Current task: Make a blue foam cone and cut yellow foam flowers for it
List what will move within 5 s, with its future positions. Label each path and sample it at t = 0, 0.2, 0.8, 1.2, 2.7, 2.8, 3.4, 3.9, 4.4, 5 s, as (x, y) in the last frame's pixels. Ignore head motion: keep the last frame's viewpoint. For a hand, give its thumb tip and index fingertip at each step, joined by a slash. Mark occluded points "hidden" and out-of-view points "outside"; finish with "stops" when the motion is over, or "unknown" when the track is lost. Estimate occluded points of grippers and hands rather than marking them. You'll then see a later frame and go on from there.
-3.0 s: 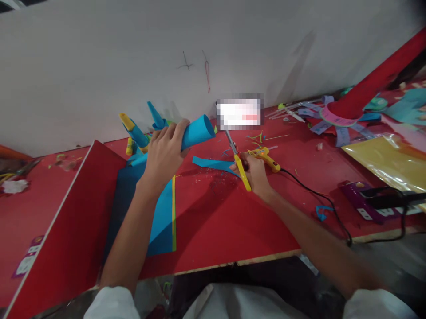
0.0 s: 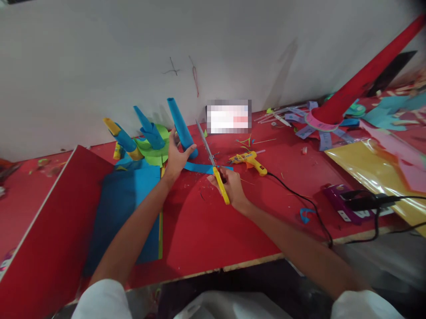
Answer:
blue foam cone: (181, 127) (182, 129) (182, 125) (166, 154) (180, 149) (179, 148) (175, 147) (176, 149) (172, 146) (173, 147)
yellow-handled scissors: (213, 162) (213, 162) (212, 166) (223, 154) (223, 152) (222, 153) (212, 162) (213, 162) (216, 161) (213, 163)
left hand: (195, 145)/(178, 128) (183, 147)/(175, 136) (197, 144)/(179, 133) (182, 153)/(175, 149) (190, 164)/(182, 132) (189, 164)/(180, 131) (180, 162)/(173, 129) (182, 162)/(174, 130) (184, 158)/(171, 127) (181, 157)/(171, 127)
right hand: (204, 174)/(219, 181) (204, 176)/(218, 181) (203, 180)/(217, 184) (211, 167)/(221, 174) (215, 166)/(223, 166) (214, 168)/(223, 166) (208, 178)/(223, 175) stops

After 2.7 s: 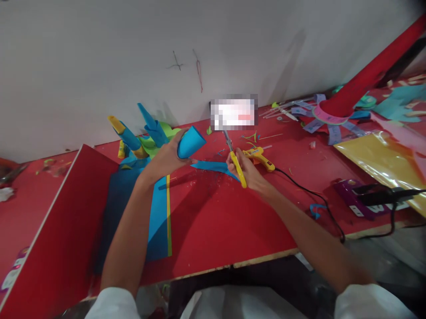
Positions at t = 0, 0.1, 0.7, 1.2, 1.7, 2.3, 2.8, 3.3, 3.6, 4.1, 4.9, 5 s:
blue foam cone: (186, 146) (185, 145) (181, 144) (182, 146) (178, 143) (179, 143) (177, 143) (171, 150) (177, 150) (177, 141) stops
yellow-handled scissors: (230, 148) (229, 149) (219, 158) (220, 158) (223, 157) (220, 159) (224, 155) (219, 162) (221, 161) (222, 158) (227, 155) (225, 156)
left hand: (197, 161)/(188, 128) (196, 161)/(185, 127) (187, 159)/(178, 125) (188, 159)/(180, 127) (191, 155)/(177, 124) (187, 154)/(177, 123) (193, 154)/(176, 122) (190, 160)/(178, 130) (194, 162)/(182, 130) (187, 152)/(172, 120) stops
right hand: (222, 162)/(229, 162) (221, 164)/(230, 163) (215, 174)/(230, 171) (216, 173)/(230, 171) (217, 175)/(226, 169) (215, 176)/(227, 171) (219, 172)/(228, 168) (218, 180)/(230, 173) (216, 178)/(232, 173) (217, 178)/(227, 171) (219, 172)/(229, 170) (219, 174)/(227, 169)

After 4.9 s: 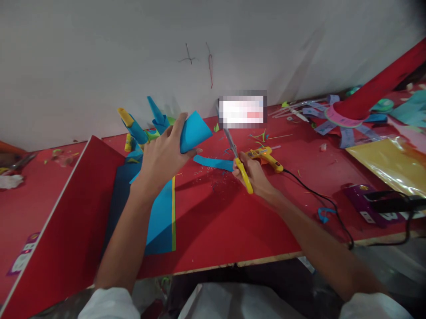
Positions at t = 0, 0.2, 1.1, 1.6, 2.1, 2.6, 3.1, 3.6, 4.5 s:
blue foam cone: (190, 135) (188, 136) (189, 134) (188, 135) (185, 135) (186, 143) stops
yellow-handled scissors: (235, 152) (233, 153) (237, 153) (229, 156) (233, 155) (229, 160) stops
left hand: (197, 147)/(184, 114) (196, 148)/(185, 113) (198, 148)/(183, 112) (194, 147)/(185, 113) (195, 146)/(182, 113) (196, 154)/(190, 123) (200, 153)/(187, 121) (204, 155)/(190, 123) (204, 157)/(191, 123)

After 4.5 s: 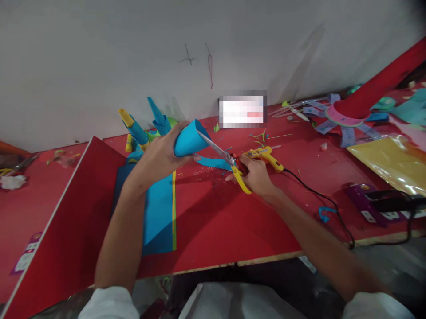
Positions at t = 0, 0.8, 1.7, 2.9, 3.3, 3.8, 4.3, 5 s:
blue foam cone: (184, 143) (186, 134) (189, 137) (184, 147) (187, 148) (182, 145) (184, 147) (170, 116)
left hand: (203, 157)/(190, 123) (201, 143)/(182, 109) (203, 147)/(187, 112) (199, 159)/(195, 121) (203, 160)/(196, 122) (198, 157)/(190, 119) (201, 160)/(193, 121) (197, 133)/(205, 132)
right hand: (223, 173)/(240, 170) (225, 175)/(232, 167) (224, 169)/(238, 170) (226, 175)/(231, 163) (225, 173)/(237, 172) (225, 174)/(230, 161) (224, 174)/(233, 167) unknown

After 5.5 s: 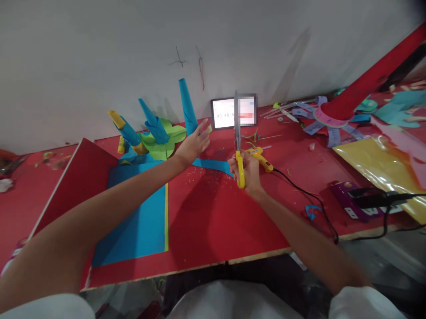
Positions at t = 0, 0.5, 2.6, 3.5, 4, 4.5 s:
blue foam cone: (188, 110) (228, 127) (197, 118) (196, 117) (146, 123) (175, 144)
yellow-handled scissors: hidden (245, 142) (241, 145) (258, 140) (247, 146) (227, 153)
left hand: (207, 148)/(218, 148) (216, 149)/(203, 122) (203, 135)/(191, 113) (218, 148)/(226, 145) (192, 140)/(185, 136) (186, 153)/(182, 126)

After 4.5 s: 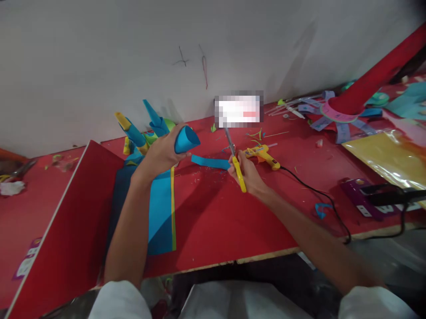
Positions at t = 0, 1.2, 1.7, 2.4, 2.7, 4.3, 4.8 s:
blue foam cone: (182, 143) (178, 145) (179, 146) (178, 148) (178, 155) (170, 161) (177, 140)
yellow-handled scissors: (233, 152) (232, 154) (224, 158) stops
left hand: (191, 153)/(187, 125) (197, 155)/(191, 125) (190, 155)/(190, 125) (192, 157)/(188, 130) (195, 164)/(192, 137) (195, 176)/(195, 146) (202, 150)/(181, 113)
right hand: (220, 169)/(234, 165) (222, 170)/(233, 167) (219, 172)/(232, 169) (220, 175)/(229, 170) (219, 175)/(231, 170) (218, 176)/(231, 172) (221, 174)/(226, 169)

